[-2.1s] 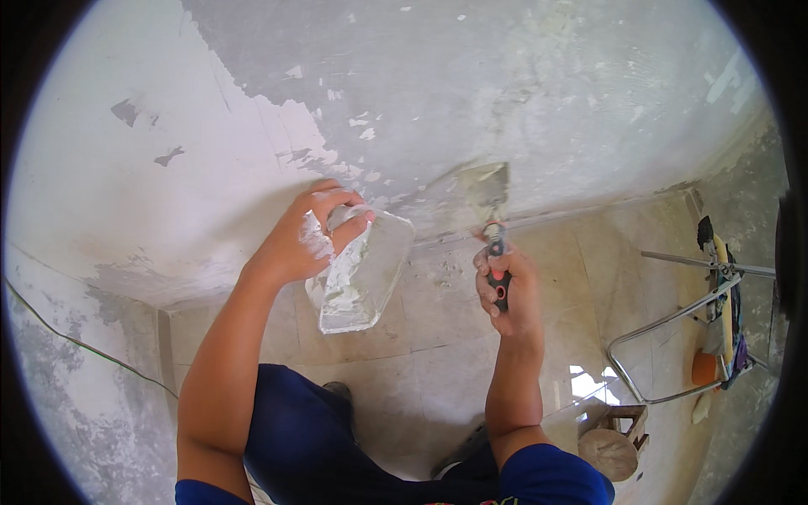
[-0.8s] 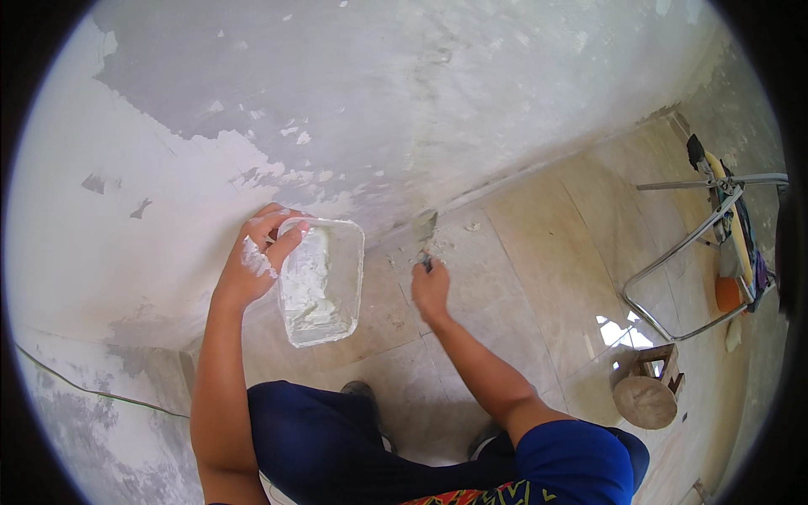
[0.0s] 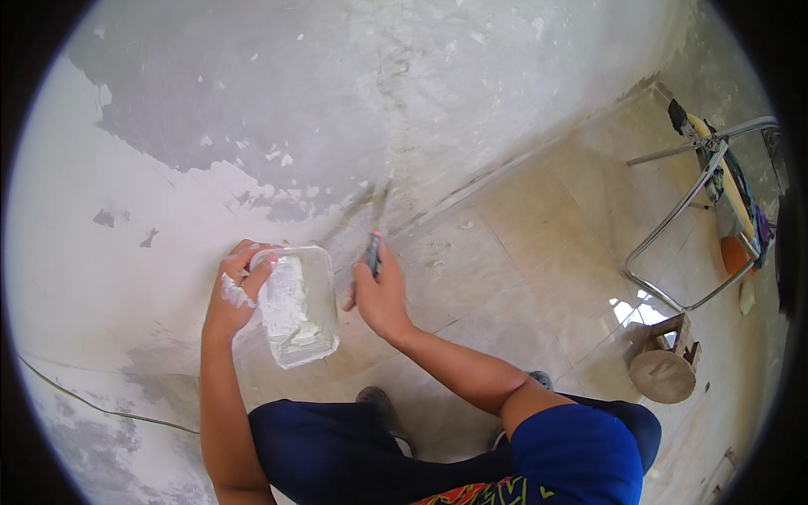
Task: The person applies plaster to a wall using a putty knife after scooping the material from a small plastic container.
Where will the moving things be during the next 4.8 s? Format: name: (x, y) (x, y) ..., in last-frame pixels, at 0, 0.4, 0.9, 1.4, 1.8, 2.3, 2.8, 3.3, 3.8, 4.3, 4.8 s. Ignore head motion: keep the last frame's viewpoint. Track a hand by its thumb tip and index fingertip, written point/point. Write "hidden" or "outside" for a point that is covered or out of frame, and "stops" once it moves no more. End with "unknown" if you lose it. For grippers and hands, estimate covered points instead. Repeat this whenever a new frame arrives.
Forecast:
clear plastic plaster container: (298, 306) (304, 306) (309, 306) (313, 305) (306, 302) (294, 308) (318, 301) (318, 301) (307, 304) (318, 298) (310, 302)
putty knife with red and black handle: (377, 231) (426, 228) (426, 197) (455, 221) (425, 219) (377, 218) (419, 234) (443, 148) (405, 203) (401, 256) (373, 248)
left hand: (272, 261)/(277, 256) (281, 261)/(285, 255) (292, 260)/(293, 255) (296, 257)/(299, 252) (272, 252)/(279, 252) (258, 260)/(268, 257) (290, 247)/(295, 248) (293, 250)/(297, 250) (275, 253)/(282, 251) (289, 243)/(296, 242) (282, 251)/(287, 247)
right hand: (359, 264)/(363, 249) (427, 226)/(429, 230) (434, 188)/(432, 192) (449, 230)/(444, 229) (410, 242)/(423, 226) (345, 258)/(379, 228) (418, 242)/(417, 244) (470, 162)/(462, 164) (386, 242)/(410, 209) (391, 288)/(410, 256) (365, 291)/(383, 252)

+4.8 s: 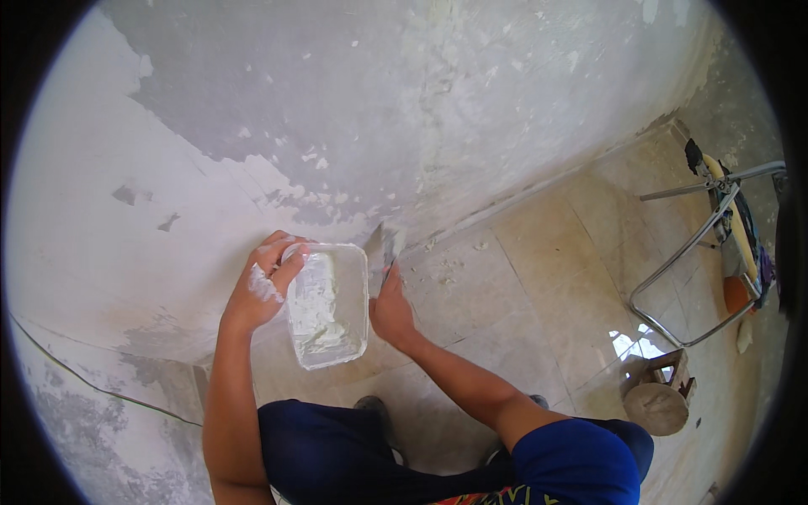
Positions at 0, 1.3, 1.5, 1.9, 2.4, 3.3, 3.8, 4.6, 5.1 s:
clear plastic plaster container: (327, 304) (314, 252) (321, 250) (330, 241) (311, 242) (320, 235) (289, 229) (296, 222) (312, 221)
putty knife with red and black handle: (389, 259) (453, 193) (407, 261) (341, 238) (330, 265) (323, 246) (347, 261) (358, 278) (369, 257)
left hand: (306, 251)/(310, 248) (275, 215)/(285, 197) (271, 215)/(286, 195) (260, 217)/(284, 190) (224, 233)/(255, 208) (234, 222)/(262, 196) (210, 241)/(225, 198) (222, 224)/(229, 192) (253, 208)/(258, 187)
right hand: (376, 300)/(398, 263) (471, 237)/(460, 192) (452, 300)/(427, 247) (386, 292)/(356, 230) (378, 319)/(344, 266) (373, 300)/(337, 255) (396, 317)/(367, 247) (418, 328)/(379, 277) (420, 296)/(393, 255)

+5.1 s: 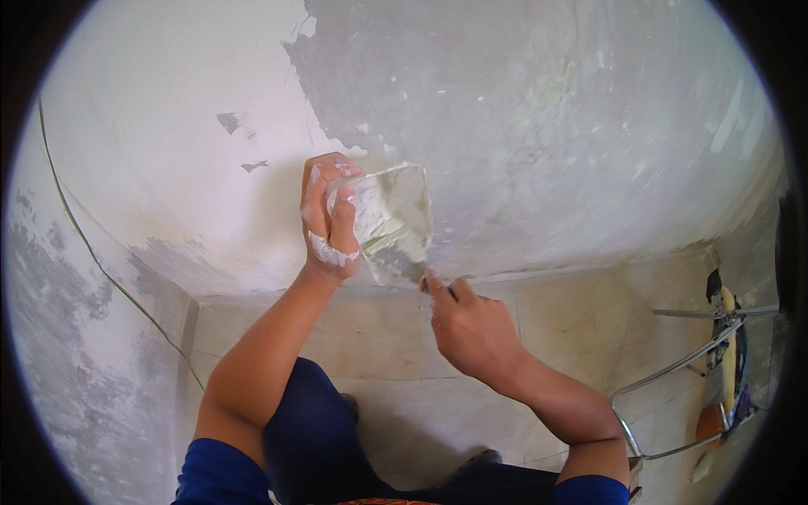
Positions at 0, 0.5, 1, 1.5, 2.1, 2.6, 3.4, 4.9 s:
clear plastic plaster container: (389, 222) (390, 237) (404, 244) (403, 253) (406, 256) (410, 257) (412, 255) (414, 262)
putty knife with red and black handle: (414, 270) (419, 294) (499, 248) (521, 198) (514, 246) (536, 159) (517, 184) (515, 227)
left hand: (346, 190)/(354, 175) (348, 182)/(355, 180) (356, 188)/(368, 190) (362, 195)/(375, 196) (373, 203)/(384, 201) (384, 206)/(392, 204) (383, 202)/(392, 199) (386, 209)/(395, 202)
right hand: (443, 319)/(435, 276) (449, 306)/(426, 298) (531, 255)/(503, 267) (527, 222)/(537, 195) (512, 264)/(525, 242) (527, 198)/(541, 161) (505, 212)/(521, 182) (512, 256)/(523, 225)

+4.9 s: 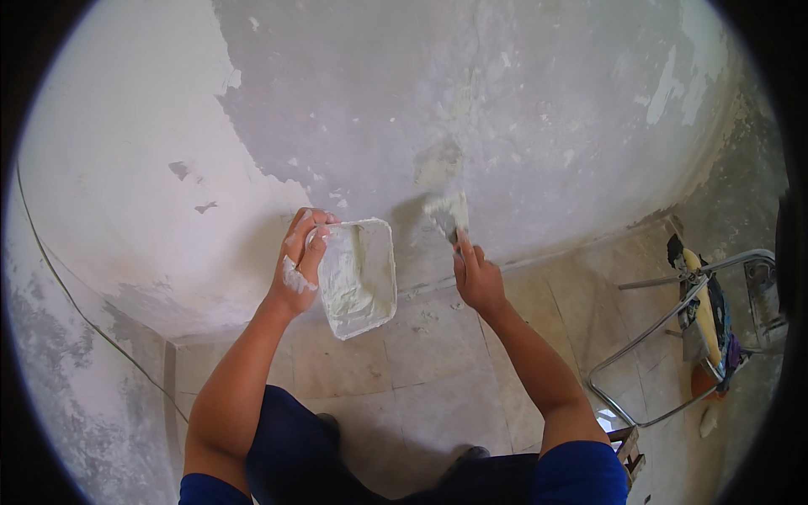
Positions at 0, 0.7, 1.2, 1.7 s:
putty knife with red and black handle: (454, 232) (450, 262) (436, 234) (436, 225)
right hand: (457, 260)/(462, 229) (451, 291)/(453, 260) (433, 271)/(441, 232) (434, 261)/(439, 227)

